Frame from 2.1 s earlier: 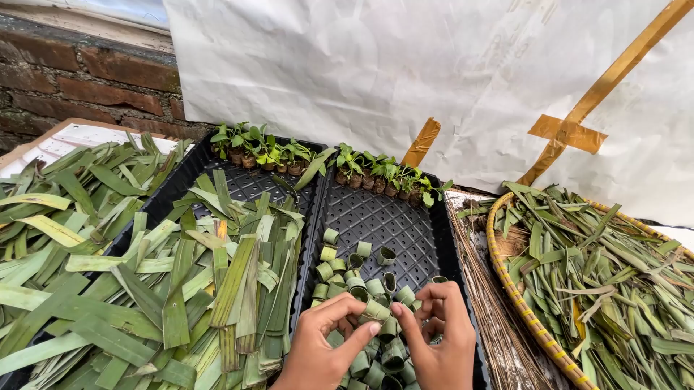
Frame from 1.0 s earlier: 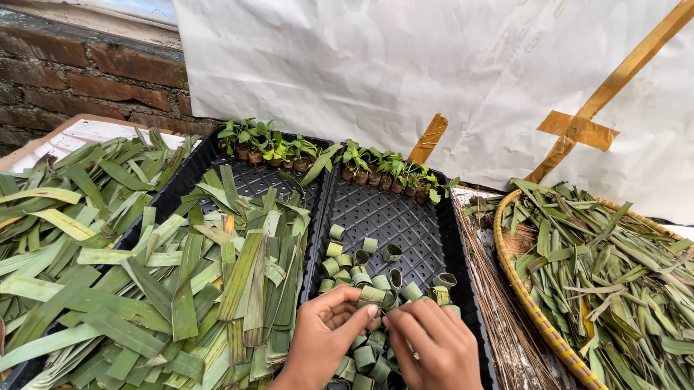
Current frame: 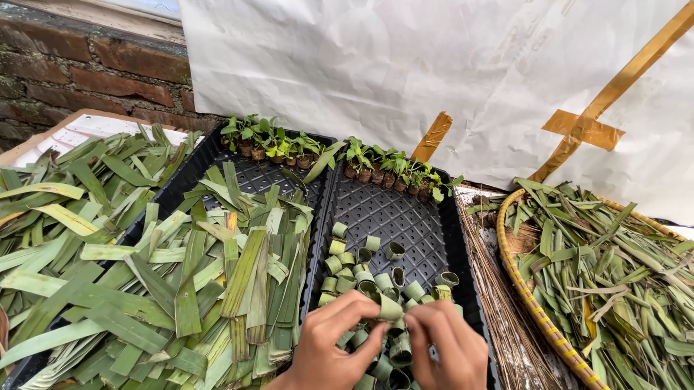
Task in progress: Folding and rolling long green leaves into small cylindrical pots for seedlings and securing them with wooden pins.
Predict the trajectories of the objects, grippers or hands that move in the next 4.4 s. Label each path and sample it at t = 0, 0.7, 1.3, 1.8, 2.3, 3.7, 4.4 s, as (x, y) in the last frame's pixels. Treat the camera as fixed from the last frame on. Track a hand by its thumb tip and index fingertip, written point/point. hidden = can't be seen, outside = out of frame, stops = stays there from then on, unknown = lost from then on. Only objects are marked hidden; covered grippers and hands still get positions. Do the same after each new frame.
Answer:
small rolled green leaf pot: (389, 309) (378, 296) (390, 310) (380, 300) (389, 307) (388, 316) (387, 313)
left hand: (385, 320)/(383, 318) (378, 309)/(380, 310) (389, 323)/(384, 320) (378, 314)/(380, 310) (387, 319)/(383, 318) (396, 330)/(388, 332) (379, 316)/(380, 313)
right hand: (407, 317)/(406, 317) (387, 326)/(385, 334) (418, 310)/(412, 320) (387, 326)/(393, 342) (424, 314)/(418, 336) (418, 322)/(414, 323) (393, 325)/(400, 320)

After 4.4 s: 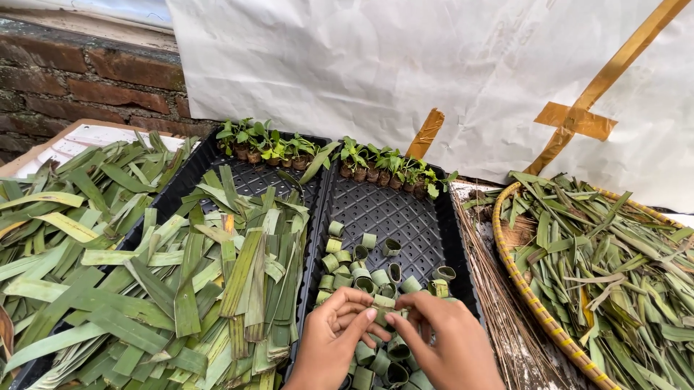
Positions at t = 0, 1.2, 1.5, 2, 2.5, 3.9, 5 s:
small rolled green leaf pot: (383, 308) (392, 298) (385, 300) (367, 312) stops
long thin wooden stick: hidden hidden hidden hidden hidden (473, 307) (483, 363)
left hand: (374, 311)/(375, 307) (377, 312)/(381, 301) (376, 315)/(375, 305) (366, 306)/(378, 285) (472, 363)/(480, 348) (442, 291)/(427, 307) (361, 366)/outside
right hand: (388, 319)/(395, 313) (401, 293)/(399, 305) (394, 295)/(391, 308) (414, 291)/(417, 292) (499, 352)/(522, 360) outside (373, 364)/(367, 352)

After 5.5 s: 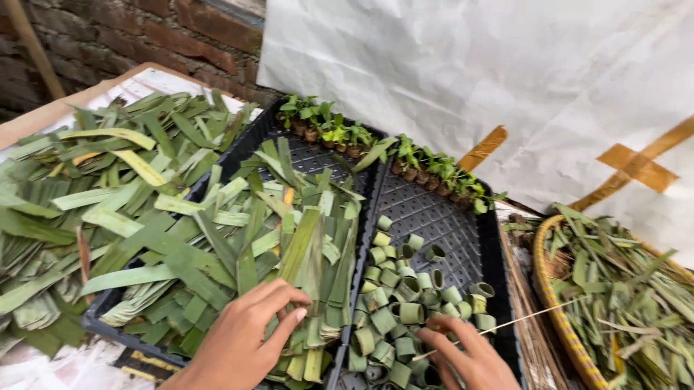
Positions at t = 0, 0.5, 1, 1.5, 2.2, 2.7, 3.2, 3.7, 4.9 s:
long thin wooden stick: (499, 327) (493, 304) (485, 306) (508, 303) (541, 315) (535, 315) (536, 317) (533, 319) (543, 323)
yellow-green leaf strip: (298, 249) (298, 249) (291, 238) (358, 306) (440, 358) (439, 335) (426, 334) (424, 329) (461, 312)
left hand: (304, 311)/(312, 308) (296, 281)/(287, 247) (277, 275)/(278, 244) (334, 335)/(346, 315) (444, 357)/(442, 352) (441, 336)/(443, 331) (412, 324)/(432, 314) (419, 318)/(429, 301) (451, 323)/(452, 311)
right hand: (429, 354)/(414, 335) (349, 296)/(344, 285) (324, 266)/(323, 255) (401, 263)/(400, 258) (472, 333)/(468, 326) (447, 348)/(442, 333) (440, 344)/(444, 327) (427, 360)/(440, 340) (469, 319)/(464, 330)

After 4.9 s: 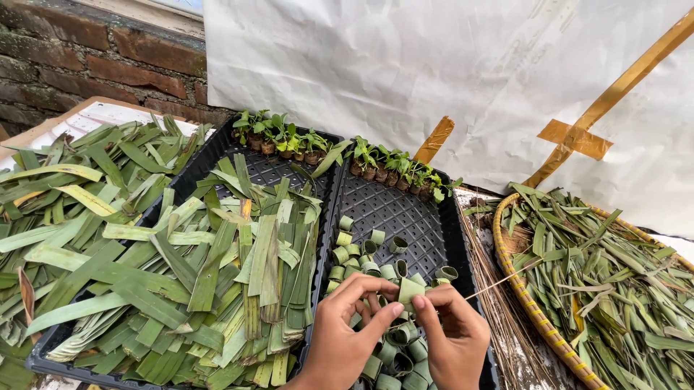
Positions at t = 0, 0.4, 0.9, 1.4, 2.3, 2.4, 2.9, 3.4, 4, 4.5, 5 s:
long thin wooden stick: (483, 290) (485, 288) (474, 294) (474, 311) (492, 353) (489, 354) (497, 349) (497, 351) (489, 344) stops
yellow-green leaf strip: (411, 294) (413, 291) (376, 271) (370, 276) (384, 290) (387, 294) (384, 298) (384, 307) (386, 297) stops
left hand: (400, 305)/(400, 293) (407, 307)/(407, 301) (371, 279)/(374, 276) (367, 281)/(369, 282) (381, 300)/(378, 298) (381, 305)/(381, 303) (379, 290)/(386, 296) (381, 298)/(383, 307) (380, 297)/(386, 294) (383, 300)/(387, 294) (388, 301)/(384, 299)
right hand: (417, 298)/(415, 310) (418, 295)/(417, 306) (381, 329)/(385, 320) (397, 311)/(390, 307) (395, 305)/(392, 312) (395, 303)/(399, 327) (402, 305)/(399, 310) (399, 311)/(396, 317) (399, 302)/(400, 310) stops

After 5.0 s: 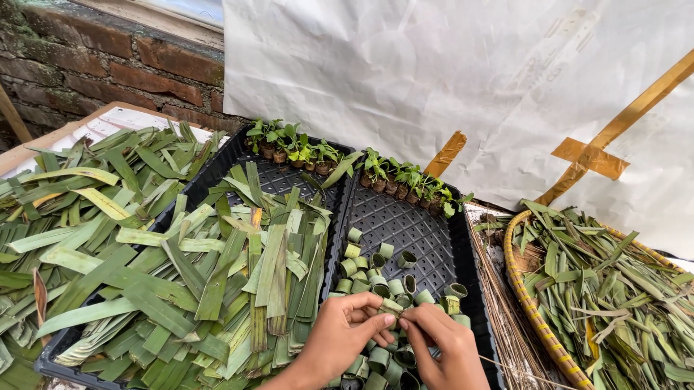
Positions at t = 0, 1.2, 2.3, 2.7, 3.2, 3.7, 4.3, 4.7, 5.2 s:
long thin wooden stick: (499, 365) (494, 379) outside hidden hidden hidden hidden hidden hidden
yellow-green leaf strip: (390, 312) (381, 302) (398, 326) (394, 315) hidden hidden hidden hidden hidden
pale gray-green leaf strip: (278, 276) (278, 276) (278, 276) (278, 276) (278, 276) (284, 266) (292, 254) (341, 297) (375, 306)
left hand: (396, 318)/(392, 316) (383, 312)/(376, 316) (394, 323)/(396, 314) (381, 318)/(383, 319) (269, 275)/(282, 276) (271, 281)/(276, 278) (294, 276)/(290, 260) (367, 304)/(361, 311) (380, 295)/(384, 287)
right hand: (405, 321)/(403, 328) (398, 337)/(399, 320) (408, 327)/(395, 295) (403, 326)/(402, 297) (392, 337)/(391, 317) (326, 286)/(332, 285) (336, 213)/(333, 215) (401, 252)/(404, 257) (404, 304)/(394, 291)

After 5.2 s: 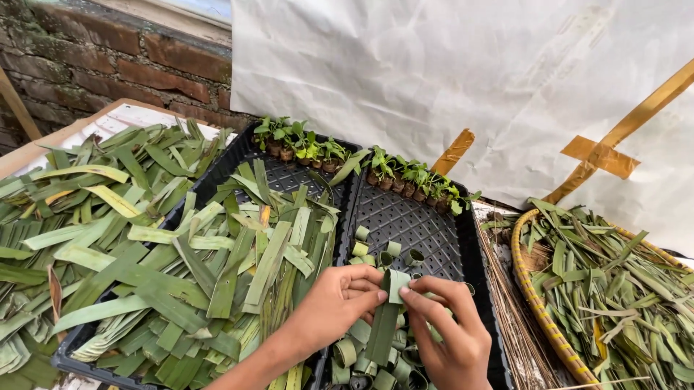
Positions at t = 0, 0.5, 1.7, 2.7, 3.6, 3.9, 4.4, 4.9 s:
pale gray-green leaf strip: (388, 309) (375, 296) (364, 287) (277, 283) hidden hidden hidden hidden
left hand: (388, 295)/(393, 286) (385, 291)/(388, 279) (380, 284)/(389, 281) (292, 296)/(303, 283) (214, 319)/(220, 305) (233, 316)/(230, 311) (204, 314)/(222, 298) (198, 309)/(209, 291)
right hand: (413, 304)/(404, 292) (397, 305)/(392, 291) (379, 318)/(381, 295) (317, 304)/(320, 305) (242, 284)/(243, 285) (268, 253)/(269, 255) (269, 296)/(264, 285) (257, 290)/(259, 289)

